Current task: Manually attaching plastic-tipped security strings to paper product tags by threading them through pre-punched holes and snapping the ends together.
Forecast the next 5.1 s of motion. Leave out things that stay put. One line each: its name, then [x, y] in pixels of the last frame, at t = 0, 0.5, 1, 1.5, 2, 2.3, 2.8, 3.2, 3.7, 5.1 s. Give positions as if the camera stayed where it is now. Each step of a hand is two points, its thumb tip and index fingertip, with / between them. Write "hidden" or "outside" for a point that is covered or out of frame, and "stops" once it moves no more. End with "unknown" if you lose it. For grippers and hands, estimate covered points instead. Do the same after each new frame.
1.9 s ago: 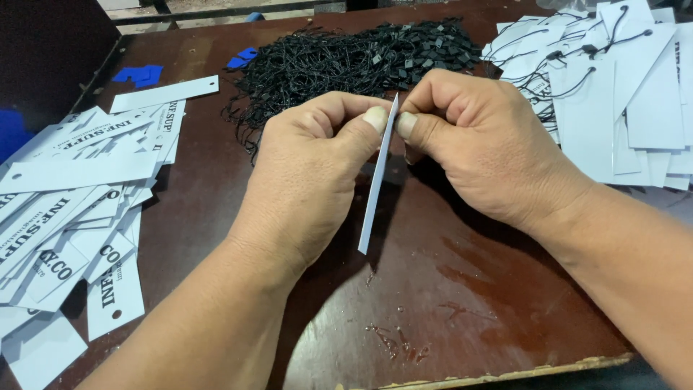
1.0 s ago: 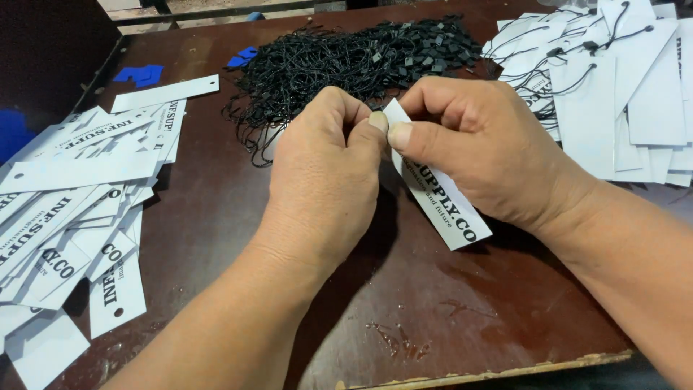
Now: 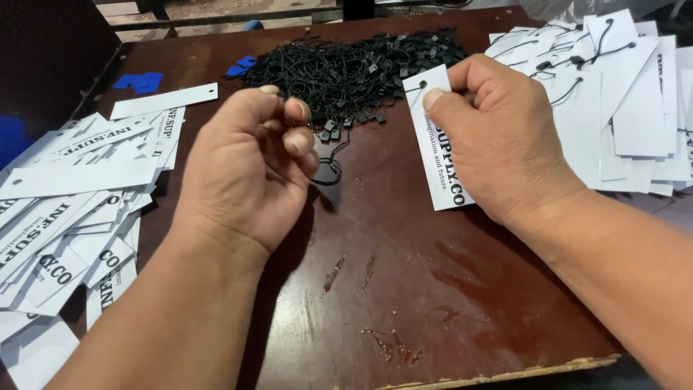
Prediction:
white INF.SUPPLY.CO paper tag: [442, 139] [454, 124] [459, 114] [471, 101] [546, 88] [597, 76] [654, 29] [626, 75] stops
black plastic-tipped string: [368, 103] [397, 105] [400, 101] [449, 59] [530, 35] [551, 21] [609, 4] [600, 21] [586, 46] [586, 46]
left hand: [283, 98]/[264, 107] [338, 108]/[331, 118] [348, 137]/[363, 117] [330, 130]/[338, 118] [334, 130]/[338, 121] [338, 134]/[346, 131] [345, 140]/[355, 140] [343, 135]/[352, 134] [351, 137]/[359, 138] [371, 126]/[376, 131]
right hand: [433, 97]/[439, 117] [456, 79]/[456, 94] [456, 103]/[457, 76] [470, 84]/[462, 55] [543, 67]/[553, 26] [587, 56]/[587, 24] [660, 10]/outside [468, 71]/[451, 48] [392, 136]/[393, 134] [432, 95]/[414, 92]

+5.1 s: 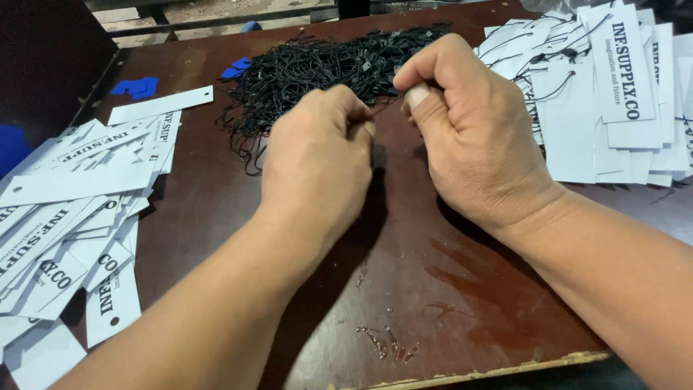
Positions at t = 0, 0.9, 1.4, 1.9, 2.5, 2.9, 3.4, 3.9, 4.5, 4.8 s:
black plastic-tipped string: [387, 104] [390, 98] [360, 125] [367, 159] [389, 106] [394, 104] [392, 98] [372, 127] [380, 182] [381, 184]
left hand: [364, 124]/[369, 128] [328, 113]/[342, 119] [328, 117]/[344, 107] [365, 122]/[365, 122] [350, 129]/[361, 128] [353, 127]/[359, 138] [342, 121]/[352, 125] [372, 131]/[371, 115] [365, 128]/[371, 104] [363, 128]/[373, 112]
right hand: [422, 91]/[404, 88] [455, 72]/[442, 64] [441, 93]/[424, 90] [373, 135]/[368, 133] [432, 78]/[429, 95] [445, 69]/[442, 89] [450, 71]/[445, 90] [394, 111]/[386, 104] [369, 146]/[376, 145] [369, 147]/[374, 148]

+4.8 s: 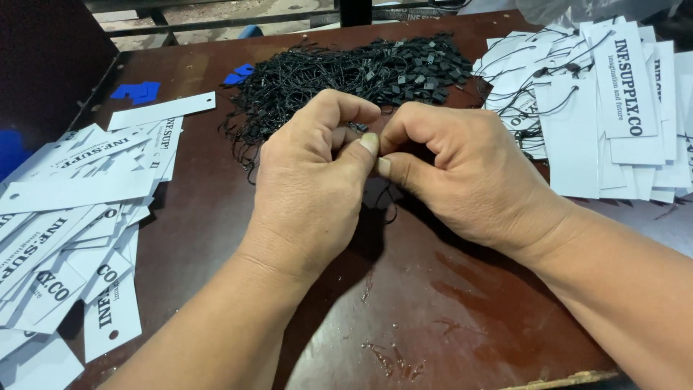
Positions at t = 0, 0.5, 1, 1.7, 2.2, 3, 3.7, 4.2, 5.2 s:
white INF.SUPPLY.CO paper tag: [76, 191] [76, 191] [93, 193] [351, 129] [363, 139] [392, 158] [370, 180] [372, 176] [381, 188]
black plastic-tipped string: [387, 198] [397, 187] [398, 189] [400, 170] [420, 187] [438, 184] [402, 184] [410, 206] [405, 201]
left hand: [369, 141]/[379, 126] [251, 144]/[264, 121] [82, 186]/[68, 175] [283, 110]/[275, 96] [329, 95]/[320, 103] [366, 107]/[332, 88] [387, 112]/[395, 99] [378, 122]/[396, 107] [382, 136]/[385, 140]
right hand: [374, 160]/[379, 162] [393, 140]/[397, 151] [396, 142]/[400, 154] [415, 117]/[420, 130] [401, 131]/[409, 141] [424, 100]/[428, 117] [417, 108]/[424, 122] [405, 119]/[410, 133] [388, 135]/[397, 149]

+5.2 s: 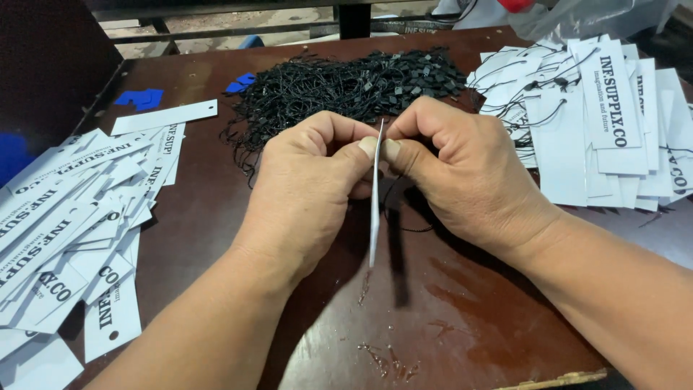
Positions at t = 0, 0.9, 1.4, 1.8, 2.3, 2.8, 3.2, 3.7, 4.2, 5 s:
white INF.SUPPLY.CO paper tag: [376, 193] [419, 184] [411, 170] [423, 156] [443, 140] [461, 88] [608, 81] [602, 98] stops
black plastic-tipped string: [398, 206] [379, 158] [368, 130] [350, 106] [350, 101] [451, 112] [591, 137] [557, 139] stops
left hand: [377, 144]/[380, 148] [369, 139]/[364, 163] [331, 127]/[336, 140] [295, 110]/[305, 119] [275, 99]/[270, 115] [376, 158]/[373, 168] [375, 153]/[382, 157] [291, 123]/[296, 109] [357, 175]/[354, 151] [361, 155]/[370, 102]
right hand: [383, 143]/[391, 156] [424, 122]/[382, 171] [410, 136]/[401, 139] [426, 126]/[418, 125] [454, 111]/[443, 98] [482, 81]/[491, 40] [627, 37]/[642, 57] [390, 145]/[376, 125] [374, 154]/[386, 154] [396, 148]/[396, 140]

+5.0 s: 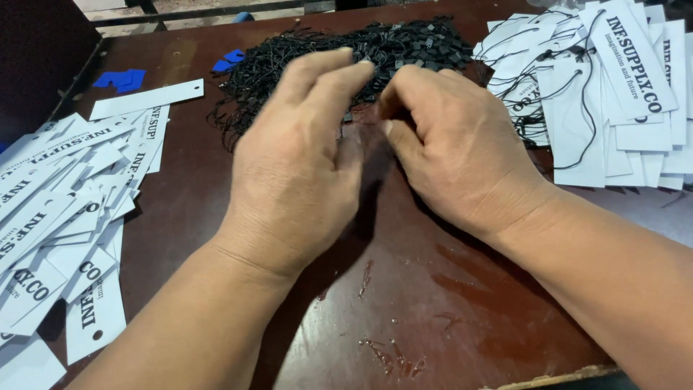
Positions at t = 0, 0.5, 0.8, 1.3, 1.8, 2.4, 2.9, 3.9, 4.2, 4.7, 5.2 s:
black plastic-tipped string: [368, 121] [378, 114] [387, 104] [376, 130] [369, 120] [397, 93] [411, 71] [402, 67] [418, 60] [369, 75] [402, 116]
left hand: [357, 133]/[366, 72] [352, 140]/[358, 136] [348, 130]/[350, 135] [348, 129]/[350, 140] [346, 132]/[358, 135] [346, 125]/[354, 129] [341, 82]/[344, 71] [359, 83]/[360, 105] [348, 83]/[351, 96] [315, 77]/[331, 65] [377, 99]/[384, 72]
right hand: [396, 125]/[396, 116] [413, 96]/[390, 98] [476, 61]/[459, 47] [383, 144]/[365, 125] [386, 109]/[396, 139] [461, 71]/[442, 94] [473, 72]/[465, 84] [454, 61]/[445, 78] [492, 53]/[489, 59] [439, 67]/[424, 83] [387, 120]/[383, 97]

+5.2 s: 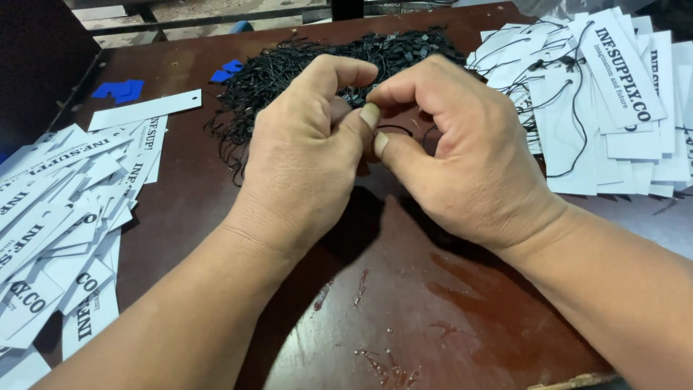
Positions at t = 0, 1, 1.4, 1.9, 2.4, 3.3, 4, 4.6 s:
white INF.SUPPLY.CO paper tag: hidden hidden hidden hidden outside [337, 103] [374, 163] [399, 167]
black plastic-tipped string: [395, 128] [407, 124] [405, 132] [404, 133] [402, 136] [418, 154] [398, 103] [396, 110]
left hand: [371, 111]/[378, 84] [119, 131]/[122, 107] [87, 180]/[65, 200] [68, 164]/[46, 174] outside [297, 96]/[273, 67] [364, 120]/[359, 96] [395, 118]/[399, 108]
right hand: [381, 132]/[376, 110] [415, 96]/[415, 117] [409, 107]/[407, 124] [409, 110]/[408, 126] [404, 110]/[404, 127] [399, 99]/[406, 117] [405, 99]/[405, 116] [392, 110]/[402, 126]

